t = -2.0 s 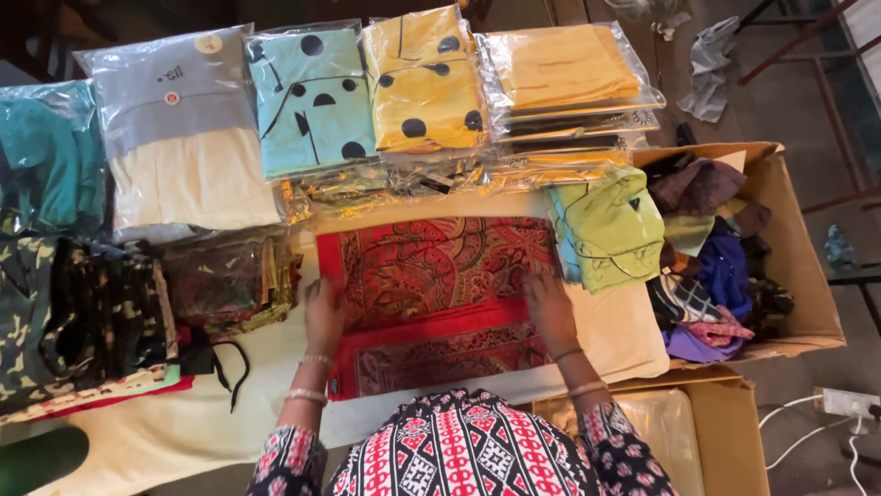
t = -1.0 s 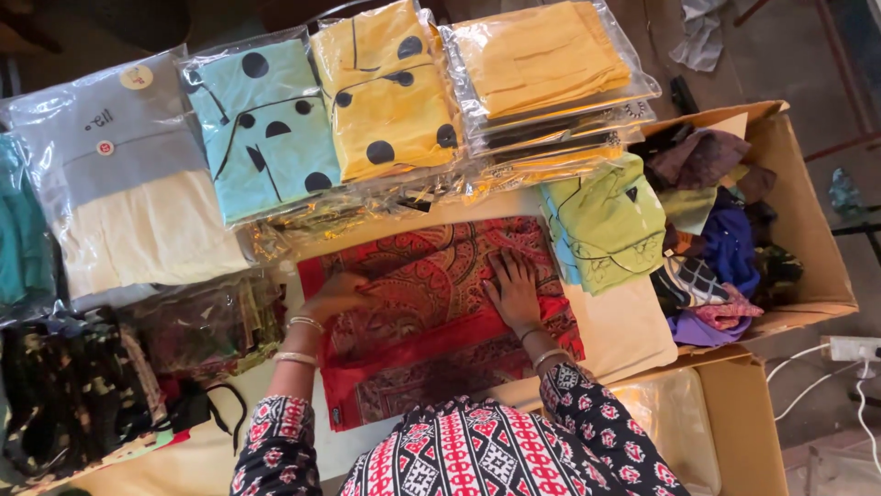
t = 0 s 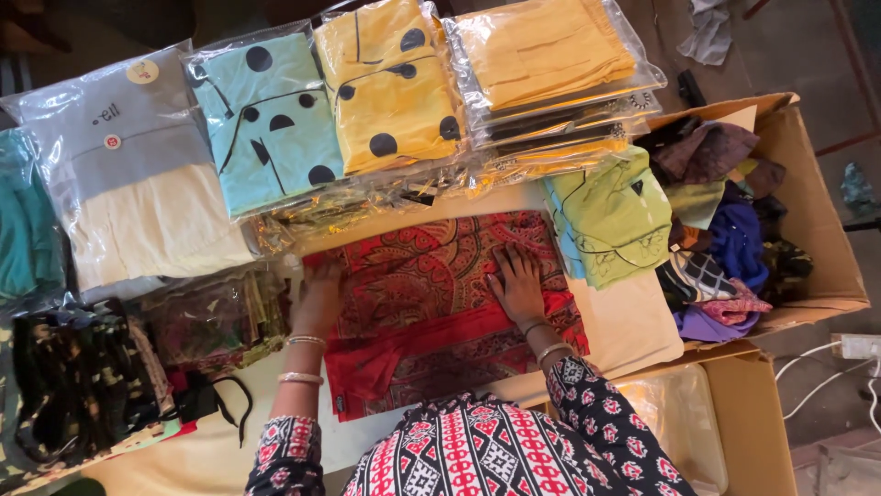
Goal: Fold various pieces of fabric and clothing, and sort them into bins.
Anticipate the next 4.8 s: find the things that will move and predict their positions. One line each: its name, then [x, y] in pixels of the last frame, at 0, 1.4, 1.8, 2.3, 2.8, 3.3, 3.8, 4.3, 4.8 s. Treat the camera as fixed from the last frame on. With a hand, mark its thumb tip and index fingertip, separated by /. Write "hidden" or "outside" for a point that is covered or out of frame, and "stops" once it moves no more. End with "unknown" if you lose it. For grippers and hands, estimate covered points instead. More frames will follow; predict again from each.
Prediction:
red paisley cloth: [443, 311] [433, 304] [435, 302] [438, 298] [432, 282] [437, 278] [444, 288] [443, 332] [434, 306]
left hand: [344, 280]/[338, 263] [379, 374]/[350, 330] [368, 373]/[357, 346] [341, 336]/[333, 333] [337, 282]/[309, 261] [338, 343]/[309, 338] [334, 349]/[327, 341] [334, 398]/[307, 383] [313, 327]/[307, 317]
right hand: [490, 275]/[497, 248] [546, 313]/[543, 301] [552, 310]/[549, 300] [558, 278]/[548, 263] [533, 236]/[531, 210] [549, 300]/[573, 279] [564, 298]/[584, 287] [569, 341]/[564, 336] [550, 273]/[553, 264]

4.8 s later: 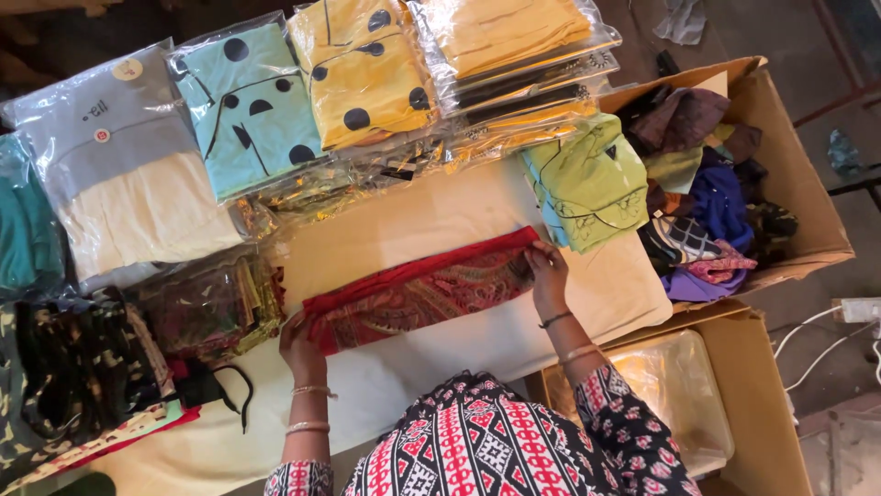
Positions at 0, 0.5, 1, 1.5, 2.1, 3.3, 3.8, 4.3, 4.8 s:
red paisley cloth: [424, 292] [427, 287] [431, 287] [429, 283] [431, 283] [411, 287] [377, 291] [373, 298] [368, 296]
left hand: [307, 321]/[301, 312] [340, 307]/[330, 295] [388, 281]/[386, 276] [423, 287]/[414, 265] [409, 295]/[383, 262] [448, 313]/[445, 279] [453, 316]/[452, 299] [448, 318]/[439, 321] [407, 332]/[405, 322]
right hand: [536, 252]/[537, 243] [500, 257]/[499, 240] [476, 254]/[478, 249] [451, 270]/[446, 243] [498, 251]/[516, 220] [491, 253]/[509, 232] [334, 340]/[321, 306] [424, 273]/[422, 266] [421, 298]/[421, 276]

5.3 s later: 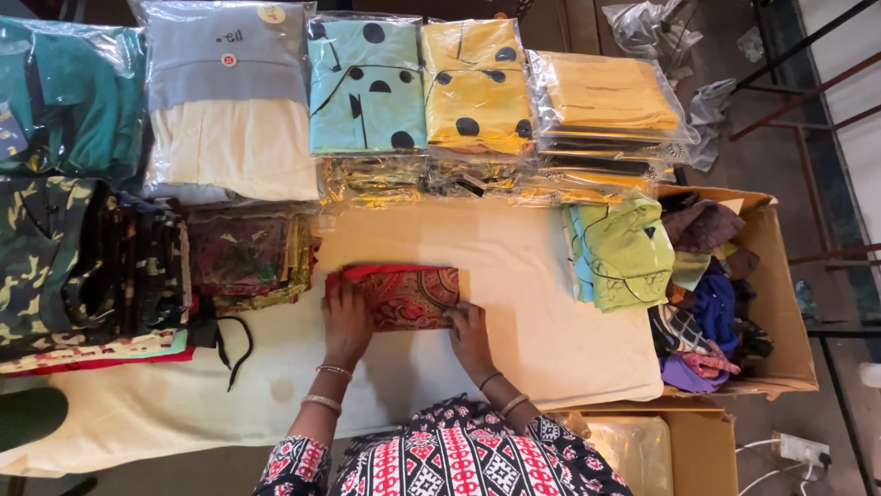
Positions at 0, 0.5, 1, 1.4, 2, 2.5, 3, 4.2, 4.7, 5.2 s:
red paisley cloth: [394, 296] [398, 298] [380, 299] [373, 299] [372, 304] [373, 298] [367, 294] [311, 303] [279, 241] [264, 236]
left hand: [370, 311]/[360, 292] [409, 324]/[404, 287] [414, 327]/[408, 295] [399, 350]/[399, 333] [353, 318]/[333, 303] [355, 312]/[353, 290] [389, 313]/[365, 278] [294, 305]/[283, 277] [253, 243]/[241, 204] [283, 261]/[263, 240]
right hand: [454, 329]/[447, 312] [449, 305]/[453, 293] [417, 301]/[416, 279] [356, 328]/[356, 307] [389, 317]/[392, 291] [393, 312]/[392, 294] [371, 302]/[378, 268] [337, 296]/[322, 276] [302, 238]/[298, 219] [315, 237]/[304, 226]

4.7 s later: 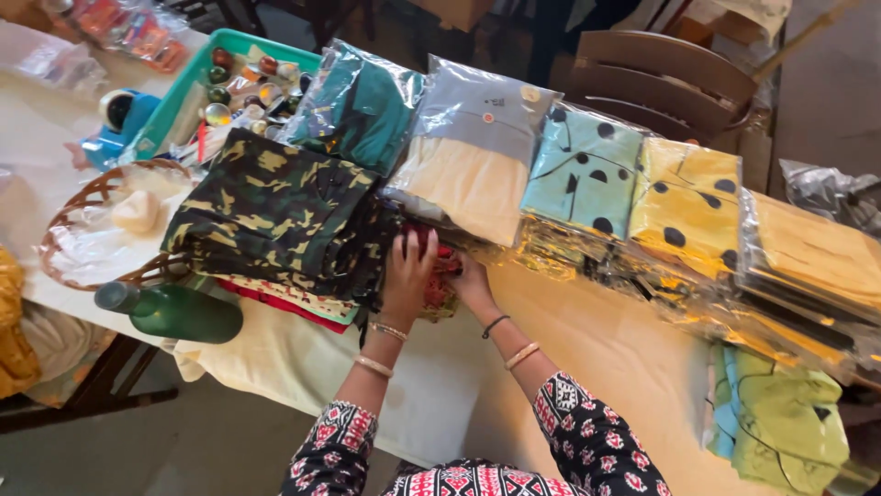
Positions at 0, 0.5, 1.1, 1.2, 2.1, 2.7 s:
left hand: [419, 267]/[430, 234] [423, 288]/[418, 264] [436, 281]/[430, 245] [439, 278]/[432, 239] [442, 285]/[428, 254] [450, 299]/[428, 267]
right hand: [444, 274]/[448, 258] [461, 280]/[458, 267] [462, 229]/[463, 229] [461, 228]/[462, 228] [490, 315]/[488, 304] [516, 432]/[519, 402]

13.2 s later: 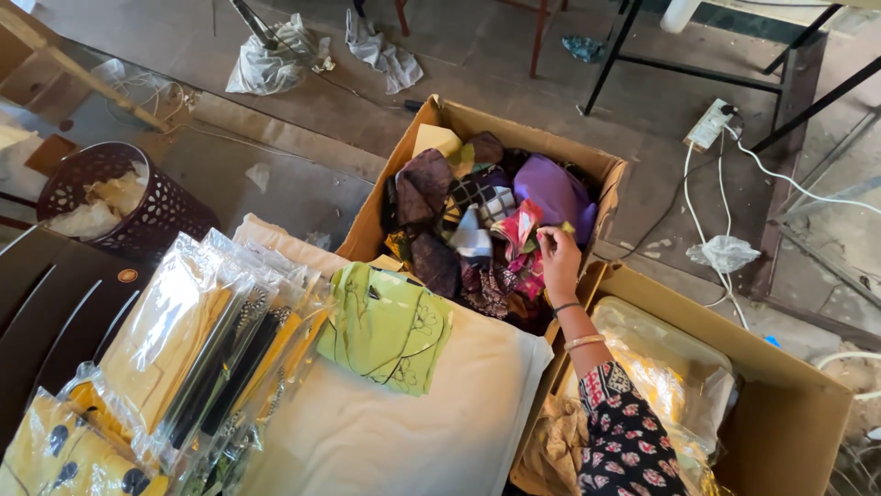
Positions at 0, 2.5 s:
pink and green floral cloth: [524, 227] [479, 207]
right hand: [540, 233]/[542, 230] [512, 198]/[516, 195]

